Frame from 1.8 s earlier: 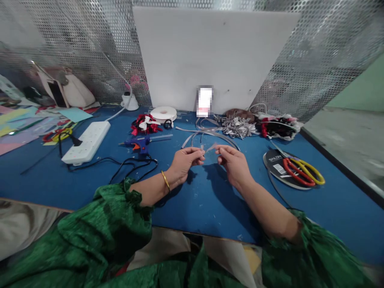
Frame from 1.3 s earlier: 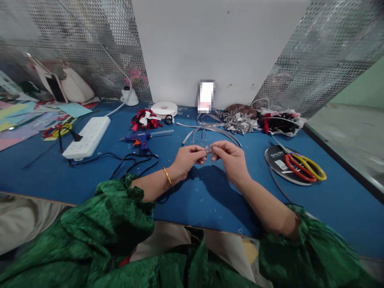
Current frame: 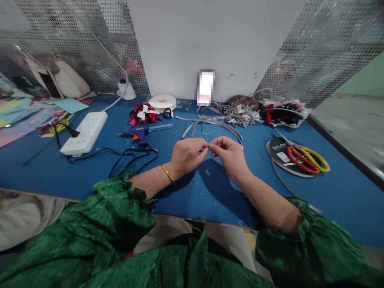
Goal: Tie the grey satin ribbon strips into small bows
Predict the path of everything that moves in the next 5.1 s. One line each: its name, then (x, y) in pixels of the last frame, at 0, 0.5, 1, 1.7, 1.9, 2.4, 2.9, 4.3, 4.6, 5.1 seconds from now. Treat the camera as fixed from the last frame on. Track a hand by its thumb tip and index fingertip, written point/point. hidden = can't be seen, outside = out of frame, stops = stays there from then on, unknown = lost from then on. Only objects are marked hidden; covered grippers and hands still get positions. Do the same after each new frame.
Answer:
grey satin ribbon strip: (209, 146) (209, 148) (210, 149) (206, 154) (206, 153) (211, 145) (211, 145) (204, 147) (205, 145) (209, 144)
left hand: (206, 149)/(207, 150) (206, 150)/(207, 151) (212, 150)/(213, 153) (209, 150)/(207, 153) (208, 150)/(206, 152) (211, 147)/(210, 146) (210, 146)/(211, 145) (208, 139)/(203, 142) (208, 136)/(204, 140) (212, 141)/(210, 142)

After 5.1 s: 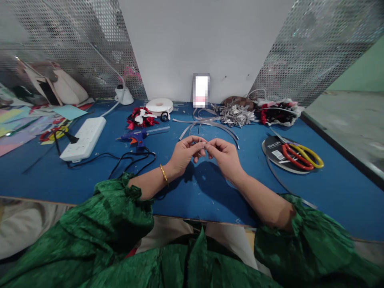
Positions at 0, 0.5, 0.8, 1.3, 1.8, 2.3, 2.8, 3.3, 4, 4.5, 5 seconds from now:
grey satin ribbon strip: (205, 145) (204, 146) (205, 145) (201, 148) (199, 151) (201, 149) (204, 147) (203, 148) (202, 150) (204, 146) (203, 144)
left hand: (207, 142)/(206, 143) (205, 143)/(205, 145) (205, 143)/(207, 144) (202, 141)/(203, 145) (202, 142)/(201, 147) (204, 139)/(204, 146) (205, 143)/(205, 146) (203, 145)/(201, 154) (206, 147)/(204, 153) (205, 140)/(201, 140) (202, 141)/(207, 143)
right hand: (206, 145)/(208, 152) (206, 146)/(208, 153) (206, 146)/(208, 153) (205, 150)/(209, 157) (201, 155)/(202, 162) (204, 149)/(204, 156) (205, 147)/(205, 155) (204, 152)/(206, 161) (201, 156)/(202, 163) (207, 148)/(205, 154) (210, 144)/(207, 151)

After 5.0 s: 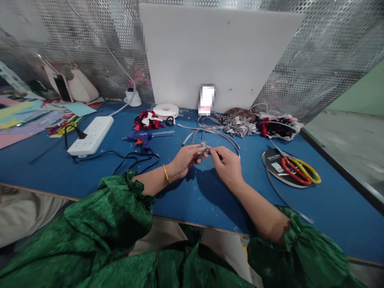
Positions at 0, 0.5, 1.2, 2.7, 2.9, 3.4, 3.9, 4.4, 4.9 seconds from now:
grey satin ribbon strip: (206, 150) (205, 153) (205, 153) (205, 158) (206, 157) (207, 161) (208, 158) (207, 157) (208, 154)
left hand: (206, 147)/(210, 149) (208, 149)/(205, 153) (208, 152)/(205, 154) (207, 158)/(201, 160) (205, 159)/(199, 159) (208, 162)/(205, 165) (207, 160)/(204, 162) (203, 158)/(203, 160) (204, 157)/(205, 157)
right hand: (213, 151)/(210, 157) (208, 153)/(208, 160) (205, 152)/(207, 161) (210, 156)/(210, 160) (210, 156)/(210, 160) (204, 155)/(210, 159) (210, 154)/(213, 158) (209, 157)/(210, 159) (210, 153)/(212, 156)

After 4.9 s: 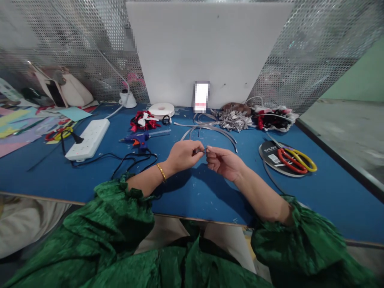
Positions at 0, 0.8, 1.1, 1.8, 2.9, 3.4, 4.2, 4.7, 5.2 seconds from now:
grey satin ribbon strip: (205, 150) (202, 143) (201, 144) (201, 146) (205, 145) (205, 149) (204, 154) stops
left hand: (201, 153)/(202, 154) (202, 147)/(204, 138) (201, 146)/(204, 136) (203, 154)/(202, 142) (202, 149)/(202, 139) (203, 147)/(202, 139) (202, 150)/(204, 144) (201, 146)/(202, 142) (204, 153)/(206, 148)
right hand: (207, 149)/(209, 152) (202, 153)/(199, 139) (207, 147)/(202, 137) (206, 152)/(200, 143) (210, 147)/(205, 140) (210, 144)/(210, 148) (205, 149)/(206, 153) (207, 146)/(206, 151) (205, 151)/(210, 156)

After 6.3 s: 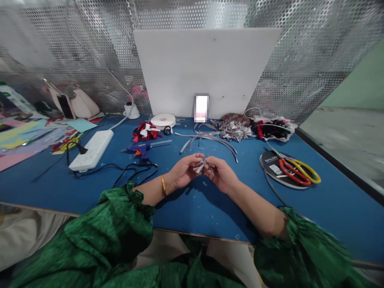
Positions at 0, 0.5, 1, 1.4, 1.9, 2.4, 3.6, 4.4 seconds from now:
right hand: (204, 159)/(210, 165) (205, 159)/(209, 165) (205, 159)/(208, 165) (207, 154)/(208, 163) (206, 157)/(212, 165) (209, 152)/(208, 161) (207, 158)/(207, 158) (206, 157)/(208, 156)

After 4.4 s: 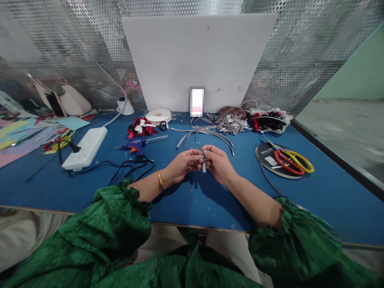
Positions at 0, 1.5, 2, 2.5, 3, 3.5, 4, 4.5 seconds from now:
grey satin ribbon strip: (204, 160) (201, 158) stops
left hand: (203, 158)/(202, 155) (203, 160)/(196, 157) (200, 152)/(196, 155) (199, 153)/(196, 151) (198, 154)/(195, 151) (198, 155)/(195, 152) (197, 153)/(194, 150) (203, 155)/(199, 156)
right hand: (202, 151)/(204, 151) (199, 163)/(196, 153) (203, 155)/(200, 151) (201, 151)/(203, 152) (200, 153)/(202, 153) (201, 155)/(203, 153) (201, 154)/(203, 153) (203, 151)/(203, 153)

